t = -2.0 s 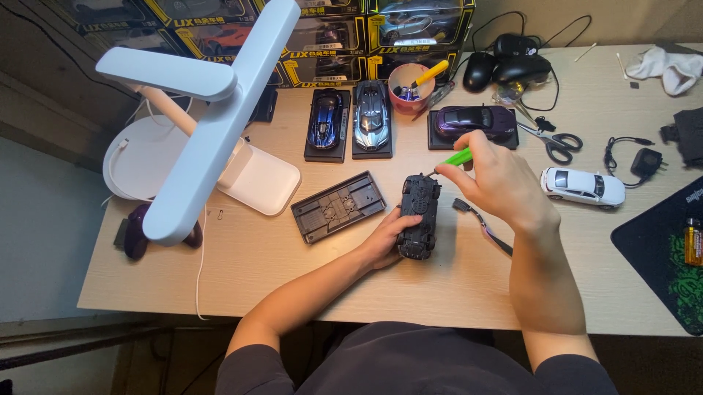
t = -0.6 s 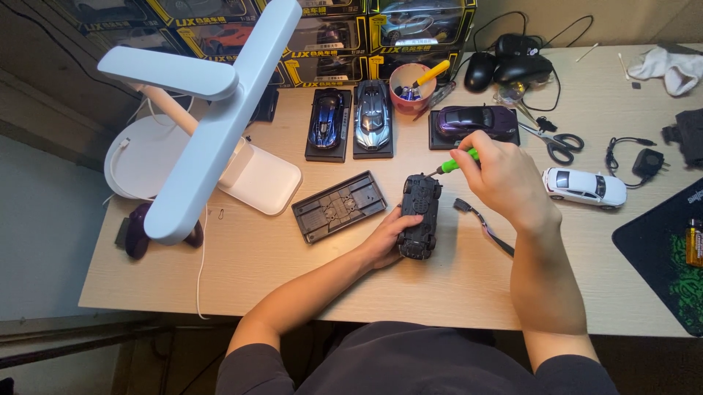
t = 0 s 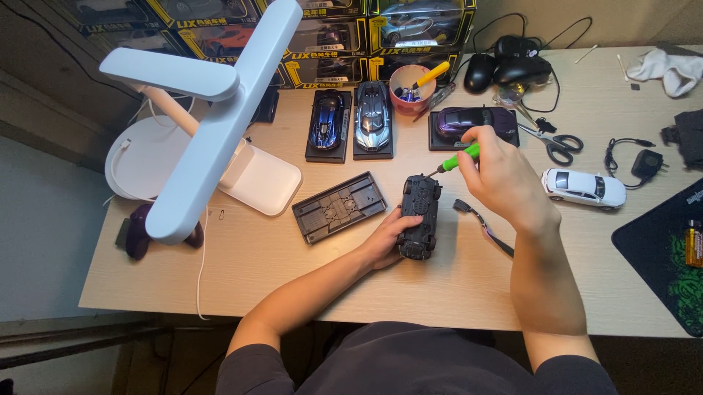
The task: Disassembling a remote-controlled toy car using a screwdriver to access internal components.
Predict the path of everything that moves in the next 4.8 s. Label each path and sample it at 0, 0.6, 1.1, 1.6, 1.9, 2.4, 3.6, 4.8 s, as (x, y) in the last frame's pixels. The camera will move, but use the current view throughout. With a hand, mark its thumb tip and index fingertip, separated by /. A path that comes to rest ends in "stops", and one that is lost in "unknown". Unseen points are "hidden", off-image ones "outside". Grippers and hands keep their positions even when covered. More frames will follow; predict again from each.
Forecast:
green-handled screwdriver: (458, 159) (454, 165) (474, 143) (474, 200) (485, 197) (501, 197) (440, 202) (441, 204)
black toy car body: (418, 217) (417, 218) (420, 219) (401, 202) (328, 205) (341, 202) (413, 183) (418, 187)
black toy car chassis: (418, 217) (419, 218) (420, 219) (406, 202) (337, 207) hidden (413, 183) (418, 187)
left hand: (422, 219)/(421, 213) (420, 219)/(420, 211) (424, 223)/(422, 213) (405, 199)/(403, 195) (341, 204)/(331, 193) (353, 224)/(339, 192) (392, 171)/(429, 184) (408, 178)/(418, 176)
right hand: (462, 155)/(465, 142) (452, 156)/(461, 153) (481, 134)/(484, 139) (446, 133)/(452, 147) (454, 134)/(455, 144) (471, 131)/(471, 141) (447, 167)/(459, 199) (430, 202)/(442, 199)

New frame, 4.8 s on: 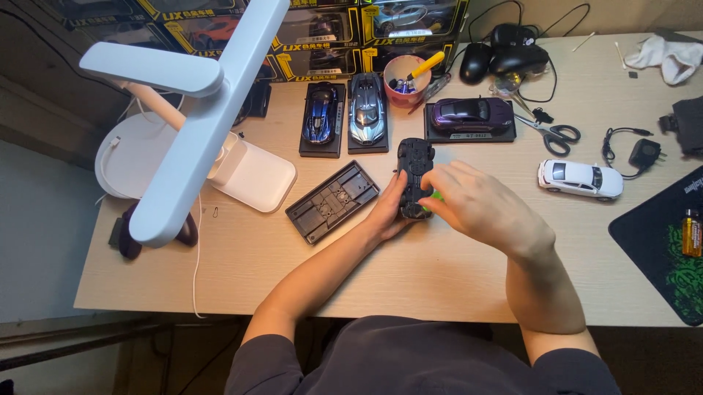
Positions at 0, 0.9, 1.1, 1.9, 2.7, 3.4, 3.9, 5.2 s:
right hand: (424, 194)/(436, 191) (428, 206)/(441, 193) (426, 198)/(442, 195) (423, 200)/(438, 198) (435, 199)/(440, 193) (434, 192)/(443, 190) (440, 192)/(444, 184) (440, 185)/(437, 178)

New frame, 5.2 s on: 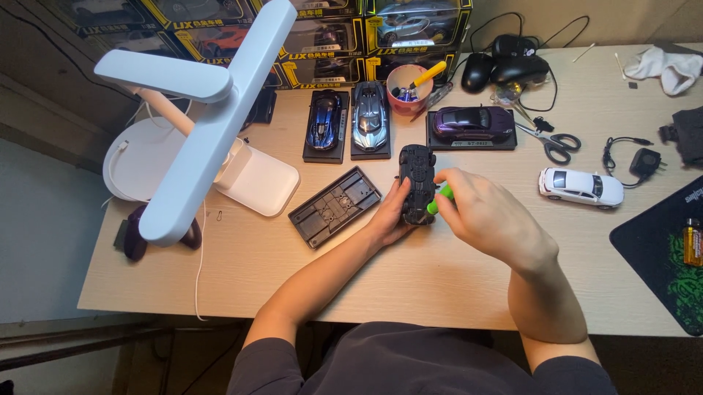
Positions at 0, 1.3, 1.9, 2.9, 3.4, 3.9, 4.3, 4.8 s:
green-handled screwdriver: (440, 199) (440, 202) (437, 204) (499, 169) (503, 168) (411, 186) (388, 189) (390, 186)
black toy car body: (416, 184) (417, 185) (416, 185) (380, 169) (353, 153) (333, 147) stops
black toy car chassis: (416, 184) (417, 185) (416, 185) hidden hidden (337, 146) (331, 147) (331, 148)
left hand: (410, 178)/(416, 175) (408, 178)/(416, 176) (405, 177)/(415, 175) (380, 189)/(375, 155) (360, 179)/(346, 139) (322, 155)/(328, 140) (309, 152)/(328, 136) (310, 153)/(325, 138)
right hand: (441, 192)/(439, 185) (434, 203)/(443, 198) (440, 206)/(439, 197) (509, 170)/(515, 160) (511, 169)/(519, 159) (425, 189)/(418, 179) (403, 193)/(396, 185) (403, 189)/(404, 184)

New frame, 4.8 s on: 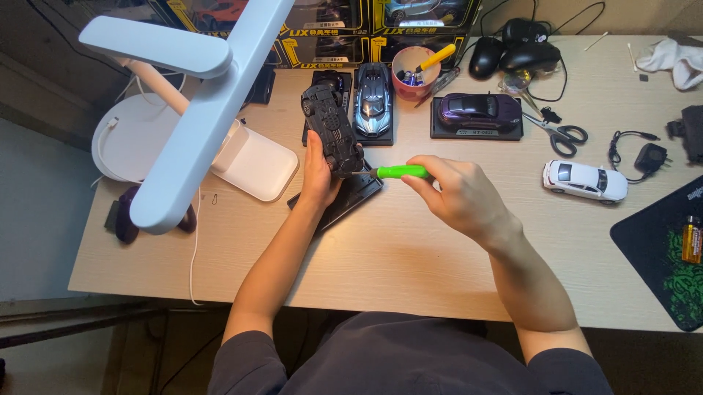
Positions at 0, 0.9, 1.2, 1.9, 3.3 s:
green-handled screwdriver: (395, 172) (396, 177) (394, 176) (418, 157) (428, 184)
black toy car body: (332, 131) (338, 131) (336, 131) (333, 129) (389, 169)
black toy car chassis: (333, 131) (342, 131) (341, 131) (342, 131) (390, 169)
left hand: (311, 135)/(326, 120) (320, 143)/(327, 131) (322, 137)/(329, 123) (340, 143)/(325, 118) (370, 161)/(396, 161)
right hand: (408, 176)/(410, 171) (404, 176)/(409, 168) (402, 173)/(403, 169) (425, 162)/(425, 150) (433, 194)/(436, 185)

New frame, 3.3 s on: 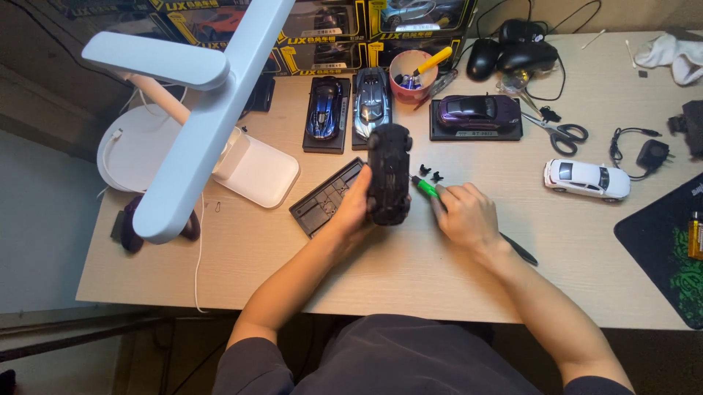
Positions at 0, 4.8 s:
black toy car body: (388, 174) (253, 250)
black toy car chassis: (389, 174) (411, 223)
left hand: (369, 168)/(395, 167) (261, 268)/(237, 228)
right hand: (433, 198)/(436, 189) (579, 350)/(563, 313)

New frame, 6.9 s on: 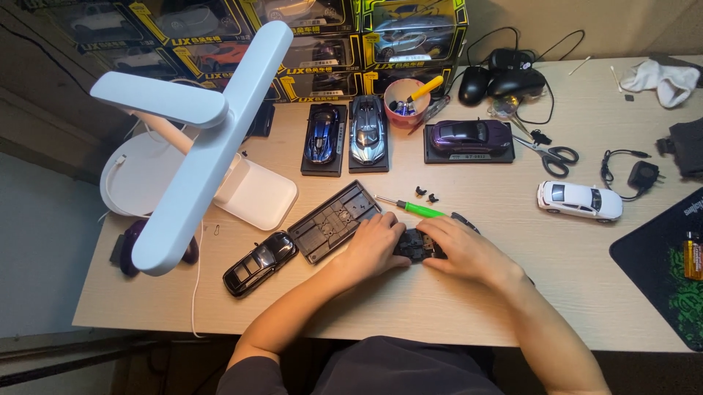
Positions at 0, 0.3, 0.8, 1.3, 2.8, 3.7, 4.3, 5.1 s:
left hand: (406, 266)/(400, 232) (406, 262)/(401, 237) (400, 263)/(399, 236) (391, 260)/(397, 238) (402, 245)/(402, 234) (413, 267)/(411, 231) (421, 267)/(413, 233) (396, 246)/(398, 239)

